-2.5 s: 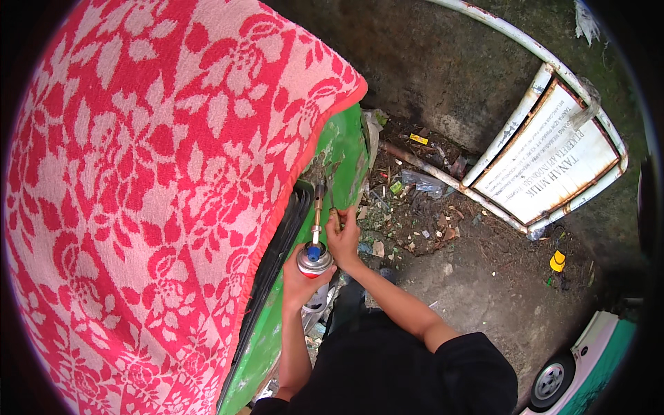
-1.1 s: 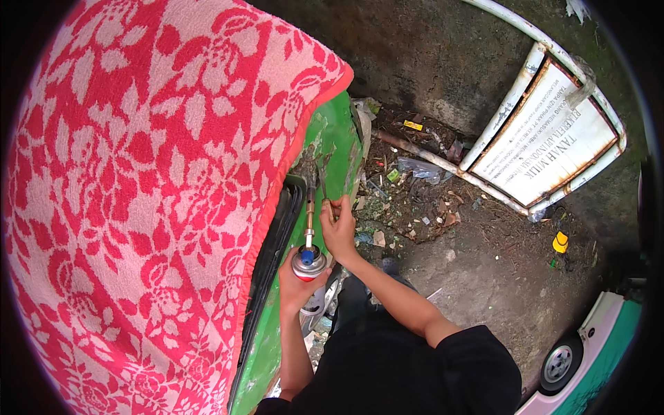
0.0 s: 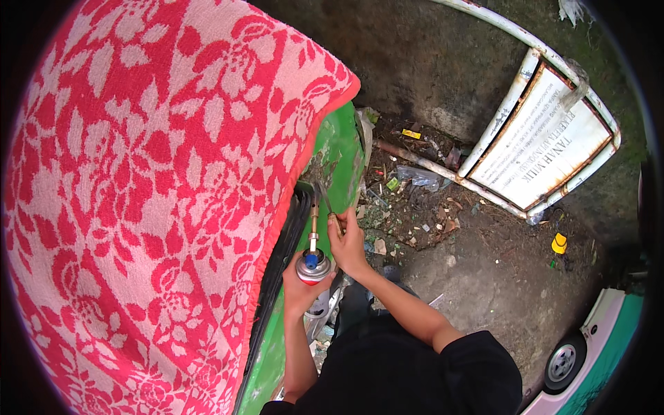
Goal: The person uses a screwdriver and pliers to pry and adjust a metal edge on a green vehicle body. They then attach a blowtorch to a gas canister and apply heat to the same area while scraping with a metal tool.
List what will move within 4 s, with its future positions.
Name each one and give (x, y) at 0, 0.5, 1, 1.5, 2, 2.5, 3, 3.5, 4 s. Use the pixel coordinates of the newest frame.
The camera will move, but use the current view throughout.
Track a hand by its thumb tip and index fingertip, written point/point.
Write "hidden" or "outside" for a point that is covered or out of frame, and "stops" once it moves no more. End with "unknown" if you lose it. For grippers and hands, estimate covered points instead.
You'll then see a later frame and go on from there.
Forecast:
gas canister with blowtorch head: (313, 267) (309, 267) (317, 257) (318, 258) (321, 257) (307, 256) (304, 253) (304, 254) (304, 262)
metal scraper: (333, 214) (334, 216) (361, 216) (355, 221) (354, 220) (334, 201) (328, 215) (332, 202) (333, 205)
left hand: (335, 274)/(318, 260) (331, 276)/(315, 260) (336, 266)/(321, 252) (338, 266)/(325, 253) (339, 265)/(325, 251) (329, 267)/(313, 253) (324, 263)/(310, 247) (326, 267)/(311, 252) (325, 273)/(311, 256)
right hand: (330, 219)/(338, 218) (330, 223)/(338, 223) (357, 221)/(366, 222) (351, 225)/(359, 225) (349, 226)/(358, 224) (330, 212)/(338, 211) (324, 223)/(333, 222) (325, 216)/(334, 215) (324, 217)/(334, 215)

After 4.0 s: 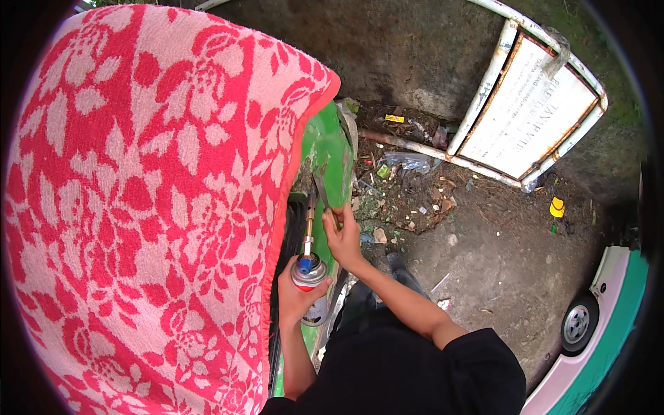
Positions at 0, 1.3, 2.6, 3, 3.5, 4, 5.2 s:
gas canister with blowtorch head: (308, 272) (323, 264) (318, 272) stops
metal scraper: (328, 207) (353, 216) (332, 219) (334, 220) (332, 210) stops
left hand: (332, 279)/(314, 264) (343, 272)/(324, 258) (337, 280)/(320, 263) stops
right hand: (321, 221)/(331, 218) (349, 220)/(358, 219) (325, 226)/(335, 227) (328, 226)/(337, 228) (328, 215)/(339, 217) (328, 226)/(339, 228) (327, 220)/(337, 222)

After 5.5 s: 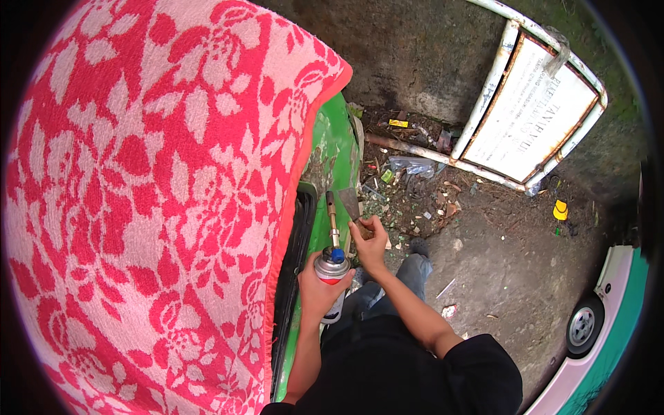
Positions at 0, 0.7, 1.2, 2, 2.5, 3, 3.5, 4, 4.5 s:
gas canister with blowtorch head: (332, 266) (332, 260) (324, 272) (322, 280) (320, 277) (322, 276) (320, 277) (318, 272) (317, 271)
metal scraper: (355, 218) (352, 218) (345, 209) (342, 207) (341, 209) (344, 205) (335, 197) (334, 210) (334, 199)
left hand: (353, 272)/(332, 257) (355, 264)/(333, 251) (347, 279)/(326, 263) (344, 287)/(322, 268) (342, 285)/(321, 268) (343, 284)/(324, 267) (341, 285)/(322, 268) (340, 280)/(321, 262) (340, 279)/(320, 263)
right hand: (350, 223)/(361, 228) (350, 223)/(358, 226) (347, 211)/(354, 217) (346, 208)/(352, 214) (343, 211)/(351, 217) (346, 206)/(354, 213) (335, 202)/(344, 208) (332, 215)/(342, 222) (331, 206)/(341, 212)

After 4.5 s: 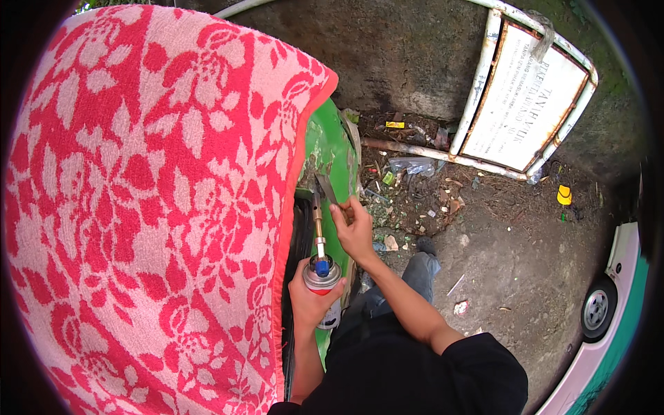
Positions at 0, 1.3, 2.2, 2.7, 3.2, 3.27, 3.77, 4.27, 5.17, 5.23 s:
gas canister with blowtorch head: (322, 274) (338, 248) (338, 248) (345, 241) stops
metal scraper: (334, 203) (370, 207) (371, 214) (368, 210) (373, 197) (372, 196) (377, 199) (379, 204) hidden hidden
left hand: (345, 280)/(325, 267) (363, 251)/(338, 243) (362, 249)/(340, 242) (370, 247)/(340, 232) stops
right hand: (332, 211)/(342, 216) (370, 211)/(376, 211) (370, 217)/(377, 217) (372, 216)/(377, 215) (376, 201)/(381, 202) (376, 199)/(381, 200) (380, 202)/(384, 202) (383, 207)/(387, 206) unknown

